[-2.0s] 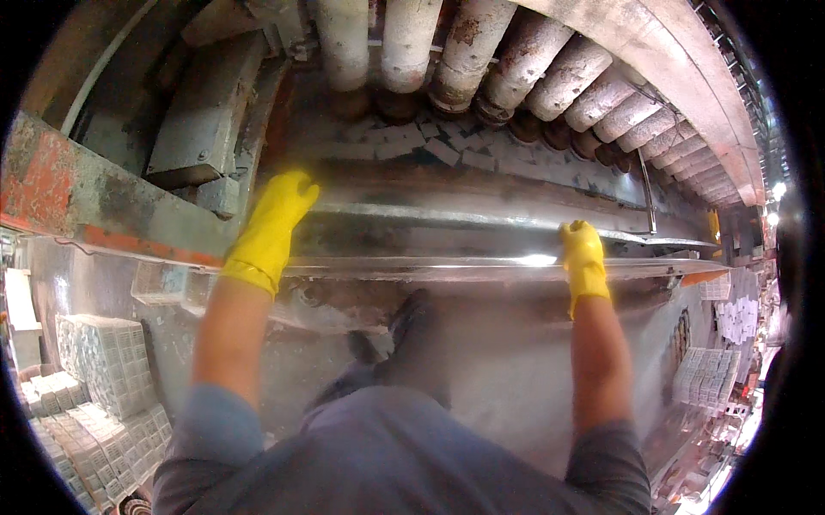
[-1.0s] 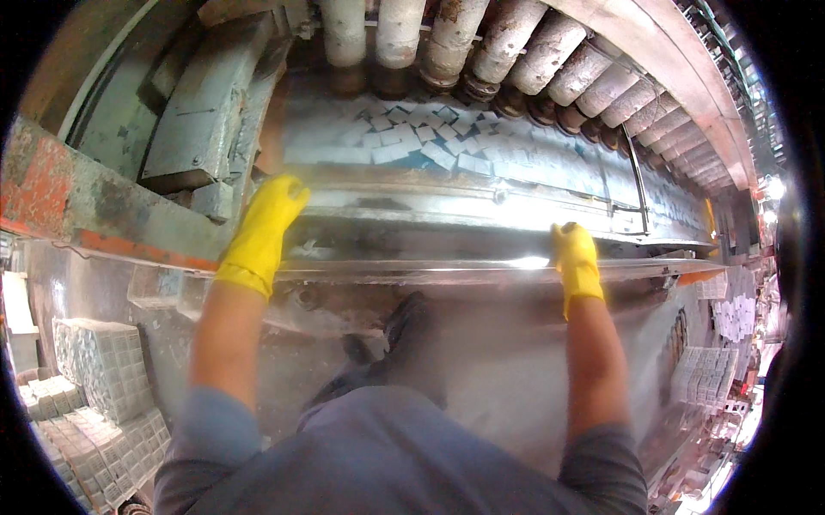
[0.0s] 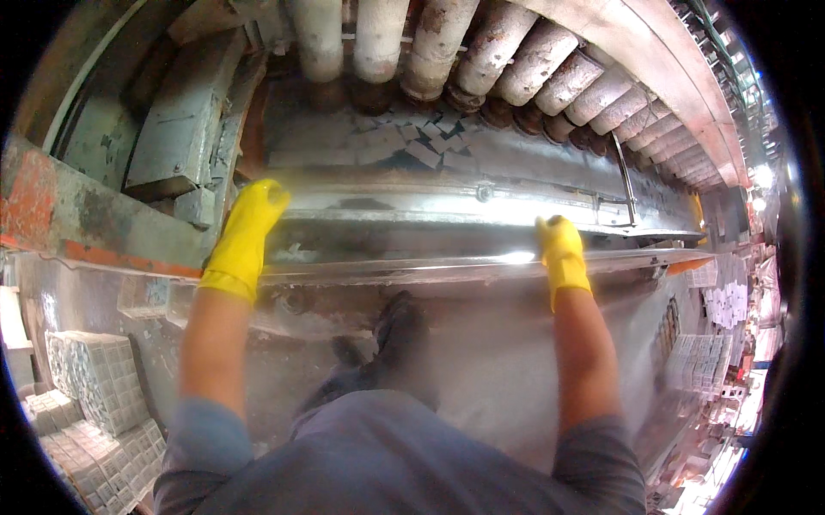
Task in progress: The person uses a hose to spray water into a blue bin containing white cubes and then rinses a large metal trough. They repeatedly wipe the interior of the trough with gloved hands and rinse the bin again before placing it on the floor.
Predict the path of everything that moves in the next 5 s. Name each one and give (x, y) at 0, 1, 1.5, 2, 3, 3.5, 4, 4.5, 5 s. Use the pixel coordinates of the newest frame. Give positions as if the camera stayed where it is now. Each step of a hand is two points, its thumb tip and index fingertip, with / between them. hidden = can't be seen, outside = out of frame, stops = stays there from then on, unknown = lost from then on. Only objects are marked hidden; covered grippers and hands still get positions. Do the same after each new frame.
left hand: (285, 195)/(274, 187) (286, 164)/(276, 157) (294, 137)/(284, 130) (295, 122)/(284, 116) (290, 156)/(280, 150) (290, 173)/(279, 166) (289, 191)/(278, 183) unknown
right hand: (538, 217)/(548, 226) (534, 187)/(544, 197) (530, 163)/(542, 174) (526, 147)/(538, 157) (532, 179)/(543, 190) (535, 197)/(545, 208) (539, 215)/(549, 225) (541, 230)/(551, 239) (546, 241)/(557, 249)

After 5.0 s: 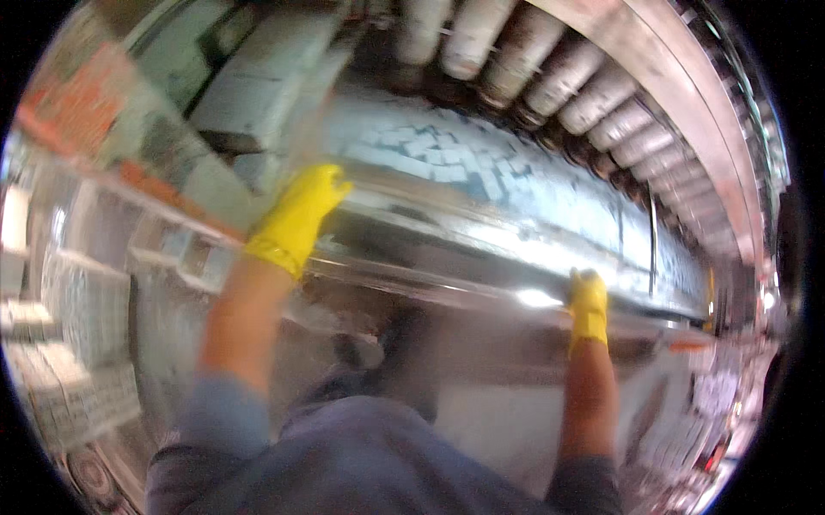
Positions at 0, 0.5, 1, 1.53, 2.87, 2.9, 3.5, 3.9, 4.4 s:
left hand: (333, 185)/(322, 173) (358, 153)/(344, 149) (352, 200)/(333, 199) (373, 183)/(356, 191) (282, 184)/(283, 179) (286, 183)/(287, 179) (414, 206)/(425, 184) (440, 166)/(449, 138) (459, 169)/(455, 137)
right hand: (565, 262)/(573, 273) (583, 234)/(589, 238) (569, 222)/(572, 221) (573, 194)/(578, 196) (570, 207)/(574, 207) (571, 208)/(575, 209) (569, 221)/(572, 218) (562, 227)/(569, 219) (563, 231)/(574, 218)

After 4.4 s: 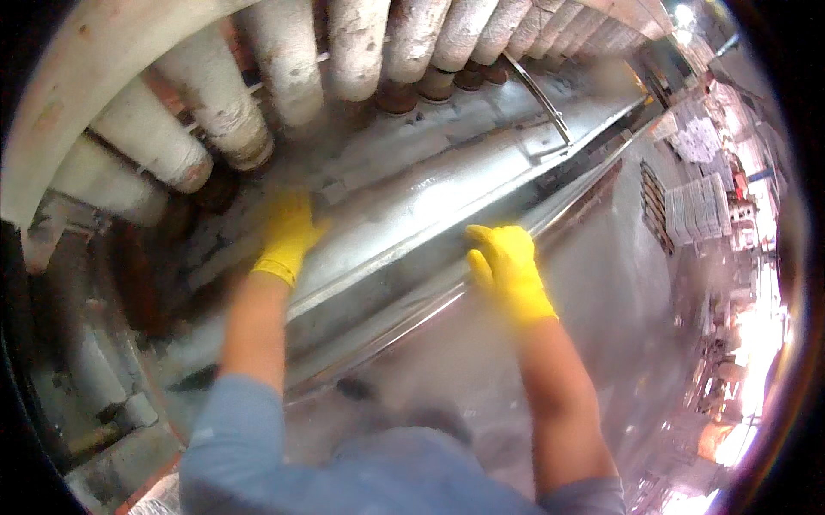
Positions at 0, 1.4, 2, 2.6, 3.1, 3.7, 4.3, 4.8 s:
left hand: (330, 222)/(305, 187) (304, 202)/(305, 184) (309, 197)/(305, 192) (319, 222)/(308, 194) (345, 235)/(325, 192) (284, 300)/(279, 250) (285, 248)/(287, 225) (288, 213)/(293, 193)
right hand: (469, 254)/(475, 229) (468, 251)/(473, 227) (464, 251)/(469, 227) (464, 254)/(470, 227) (467, 236)/(473, 214) (467, 205)/(473, 190) (458, 231)/(467, 216) (445, 257)/(456, 230)

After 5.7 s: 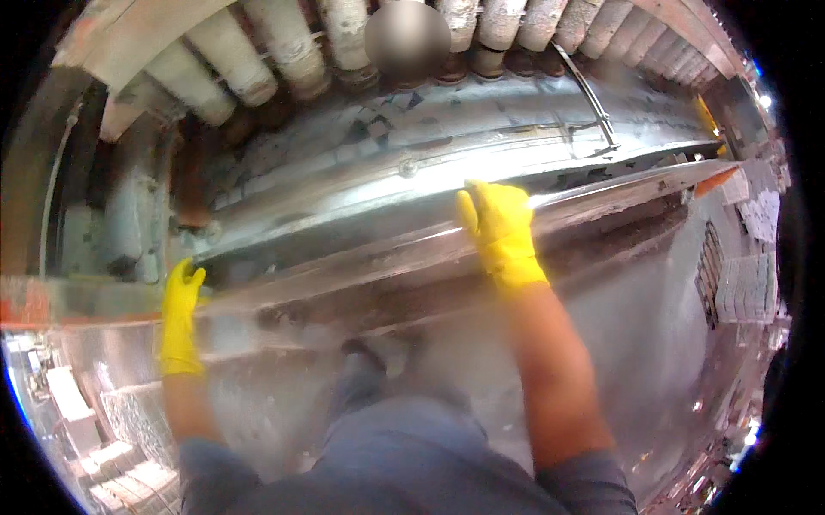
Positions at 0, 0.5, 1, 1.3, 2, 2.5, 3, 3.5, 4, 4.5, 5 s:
left hand: (192, 275)/(181, 264) (201, 259)/(189, 261) (201, 256)/(192, 266) (200, 254)/(191, 262) (198, 257)/(187, 262) (197, 254)/(189, 258) (195, 250)/(188, 255) (195, 252)/(188, 257) (195, 257)/(188, 262) (194, 270)/(185, 274) (195, 273)/(187, 278)
right hand: (454, 196)/(466, 183) (473, 192)/(481, 184) (501, 171)/(520, 176) (490, 165)/(509, 171) (469, 148)/(488, 144) (459, 141)/(478, 138) (434, 133)/(455, 126) (423, 126)/(446, 118) (424, 130)/(444, 121) (455, 152)/(474, 147) (469, 153)/(490, 143)

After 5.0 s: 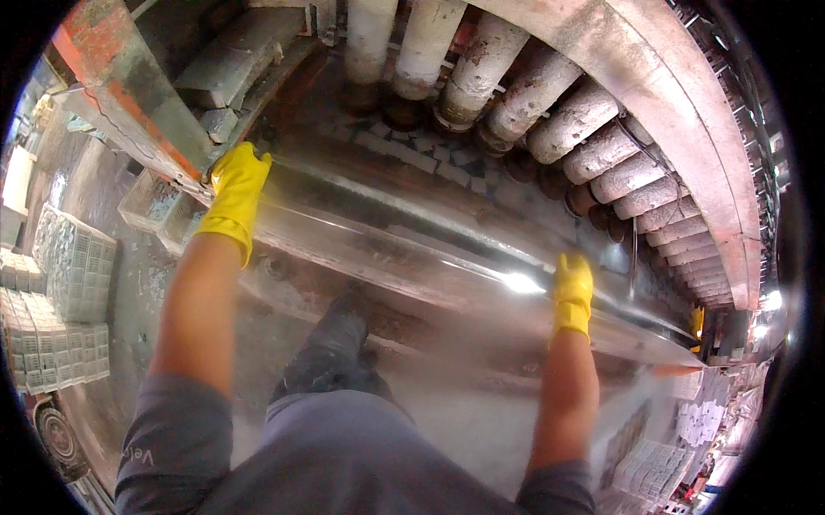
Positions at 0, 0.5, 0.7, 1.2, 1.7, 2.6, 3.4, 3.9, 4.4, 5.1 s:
left hand: (267, 156)/(250, 153) (269, 159)/(250, 154) (271, 160)/(251, 154) (275, 161)/(260, 157) (272, 161)/(264, 159) (270, 154)/(253, 153) (262, 152)/(247, 151) (246, 150)/(233, 150) (239, 153)/(227, 154) (251, 154)/(235, 153)
right hand: (560, 254)/(572, 257) (566, 266)/(574, 272) (568, 271)/(574, 279) (572, 279)/(577, 286) (573, 279)/(577, 287) (571, 260)/(580, 265) (569, 246)/(576, 251) (561, 228)/(572, 232) (557, 227)/(570, 231) (566, 250)/(574, 255)

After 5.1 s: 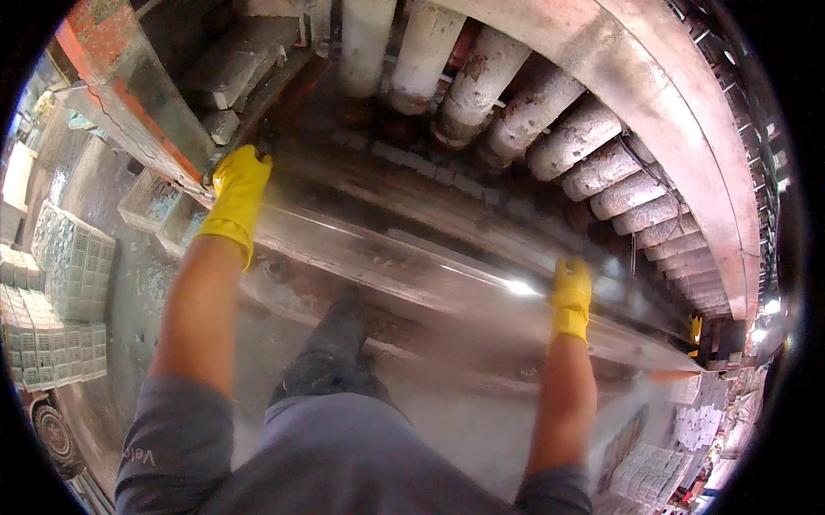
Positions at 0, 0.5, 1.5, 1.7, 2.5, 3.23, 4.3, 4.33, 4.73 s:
left hand: (267, 157)/(252, 155) (275, 160)/(259, 156) (294, 164)/(276, 159) (297, 166)/(279, 161) (297, 163)/(280, 159) (285, 159)/(267, 155) (258, 148)/(243, 143) (257, 148)/(241, 143) (260, 141)/(248, 142)
right hand: (560, 259)/(568, 263) (561, 268)/(570, 273) (567, 284)/(573, 289) (567, 287)/(573, 291) (571, 283)/(575, 288) (568, 274)/(578, 277) (555, 238)/(562, 245) (553, 236)/(560, 242) (551, 228)/(564, 233)

